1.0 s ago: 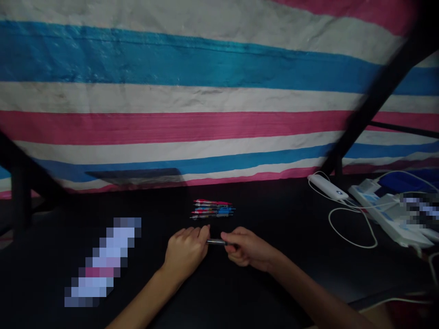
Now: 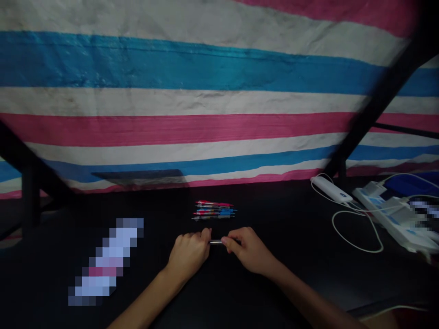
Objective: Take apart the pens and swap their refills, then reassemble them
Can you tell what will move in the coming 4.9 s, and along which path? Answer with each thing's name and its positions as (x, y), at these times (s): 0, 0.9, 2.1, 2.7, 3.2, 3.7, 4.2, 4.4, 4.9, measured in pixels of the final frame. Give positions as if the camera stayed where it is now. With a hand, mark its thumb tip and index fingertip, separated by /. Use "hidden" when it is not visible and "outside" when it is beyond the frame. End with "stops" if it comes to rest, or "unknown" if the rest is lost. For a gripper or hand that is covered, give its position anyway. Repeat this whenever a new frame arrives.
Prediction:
black and clear click pen: (215, 242) (247, 226) (255, 240) (254, 228) (261, 234) (266, 232) stops
left hand: (207, 235)/(204, 239) (212, 232)/(210, 233) (205, 230)/(204, 236) (203, 226)/(206, 221) (215, 238)/(221, 222) (215, 235)/(219, 220) stops
right hand: (222, 239)/(229, 254) (258, 190)/(251, 202) (254, 189)/(258, 202) (248, 206)/(243, 203) (253, 218)/(252, 219) (256, 217)/(250, 214) (251, 209)/(247, 203) (237, 210)/(235, 193) (234, 193)/(229, 190)

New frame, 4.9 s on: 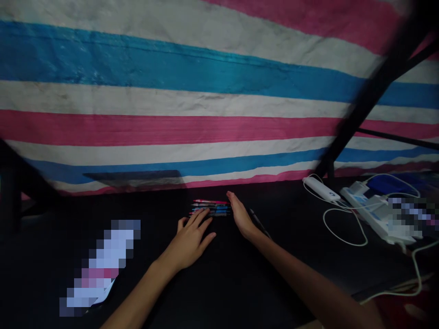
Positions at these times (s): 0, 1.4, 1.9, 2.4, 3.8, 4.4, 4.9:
black and clear click pen: (215, 215) (206, 215) (211, 215) (210, 213) (206, 233) (210, 213) (211, 215)
left hand: (213, 234)/(216, 219) (214, 228)/(204, 209) (205, 220)/(199, 208) (201, 218)/(197, 213) (202, 224)/(192, 235) (200, 220)/(202, 213) (195, 220)/(197, 228)
right hand: (232, 194)/(227, 191) (212, 223)/(208, 224) (221, 218)/(217, 215) (224, 217)/(220, 209) (212, 230)/(214, 243) (227, 210)/(224, 216) (227, 212)/(223, 211)

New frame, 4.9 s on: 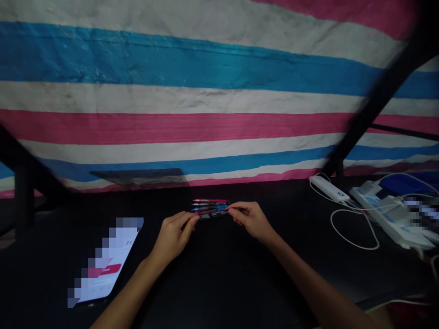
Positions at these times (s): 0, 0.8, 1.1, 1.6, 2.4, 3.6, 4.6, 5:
black and clear click pen: (213, 215) (213, 209) (214, 214) (214, 211) (216, 210) (211, 204) (214, 212) (214, 210)
left hand: (197, 219)/(198, 227) (196, 212)/(196, 210) (198, 214)/(197, 211) (197, 213)/(196, 210) (199, 214)/(197, 211) (191, 208)/(189, 204) (199, 216)/(198, 211) (196, 213)/(195, 209)
right hand: (229, 211)/(225, 211) (231, 206)/(227, 208) (229, 209)/(227, 208) (230, 205)/(227, 220) (231, 209)/(230, 206) (242, 201)/(247, 187) (230, 207)/(233, 215) (230, 212)/(231, 201)

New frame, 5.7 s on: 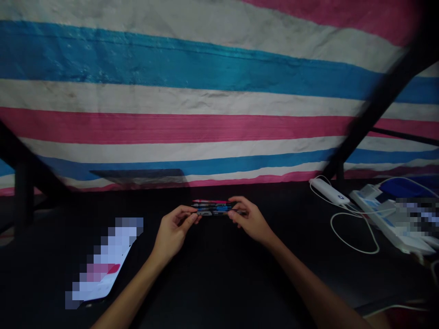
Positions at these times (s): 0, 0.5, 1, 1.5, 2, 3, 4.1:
black and clear click pen: (215, 213) (215, 213) (215, 214) (221, 217) (216, 226) stops
left hand: (199, 215)/(198, 212) (198, 214)/(197, 211) (198, 215)/(196, 213) (209, 225)/(212, 242) (216, 235)/(213, 247) (211, 233)/(208, 249) (216, 232)/(217, 246)
right hand: (229, 213)/(229, 205) (227, 221)/(227, 212) (229, 215)/(229, 219) (231, 215)/(230, 209) (222, 225)/(222, 222) (221, 223)/(215, 223) (218, 227)/(214, 217)

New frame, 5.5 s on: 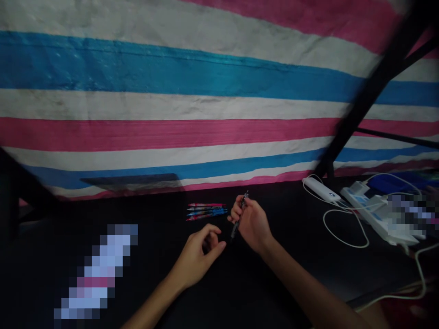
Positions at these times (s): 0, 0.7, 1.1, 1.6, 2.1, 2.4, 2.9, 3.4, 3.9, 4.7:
black and clear click pen: (239, 217) (252, 224) (252, 226) (254, 220) (258, 215) (266, 203) (264, 227) (265, 228) (266, 229) (267, 231)
blue and red click pen: (206, 215) (206, 215) (206, 215) (206, 215) (206, 215) (210, 216) (208, 220) (208, 222) (211, 220) (200, 226)
left hand: (224, 242)/(222, 238) (206, 232)/(206, 237) (207, 234)/(206, 238) (206, 233)/(205, 238) (201, 231)/(204, 227) (201, 231)/(205, 224) (197, 227)/(199, 225) (196, 229)/(198, 228) (201, 227)/(204, 224) (213, 234)/(211, 227)
right hand: (246, 197)/(240, 203) (258, 194)/(262, 211) (255, 195)/(259, 212) (258, 193)/(261, 210) (262, 188)/(261, 202) (261, 193)/(258, 189) (256, 214)/(257, 213) (260, 217)/(256, 214) (246, 210)/(243, 211) (219, 233)/(217, 232)

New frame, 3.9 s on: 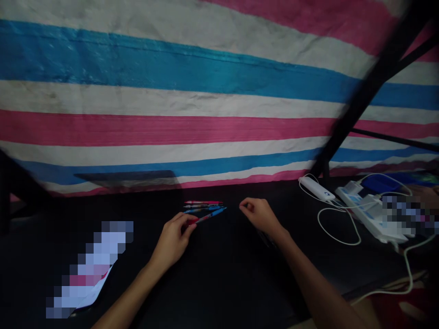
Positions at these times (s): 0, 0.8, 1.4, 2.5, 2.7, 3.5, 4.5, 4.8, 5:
blue and red click pen: (207, 217) (195, 222) (202, 215) (201, 235) (200, 235) (208, 218) (208, 216) stops
left hand: (196, 223)/(199, 221) (208, 230)/(207, 223) (196, 220)/(192, 215) (193, 232)/(193, 236) (188, 233)/(189, 239) (194, 223)/(196, 218) (192, 219)/(192, 213) (192, 219)/(192, 213) (189, 217)/(191, 211)
right hand: (242, 208)/(239, 209) (214, 229)/(212, 228) (224, 214)/(223, 213) (211, 233)/(207, 243) (210, 237)/(206, 248) (226, 211)/(221, 216) (223, 220)/(224, 210) (225, 212)/(225, 225) (224, 215)/(222, 216)

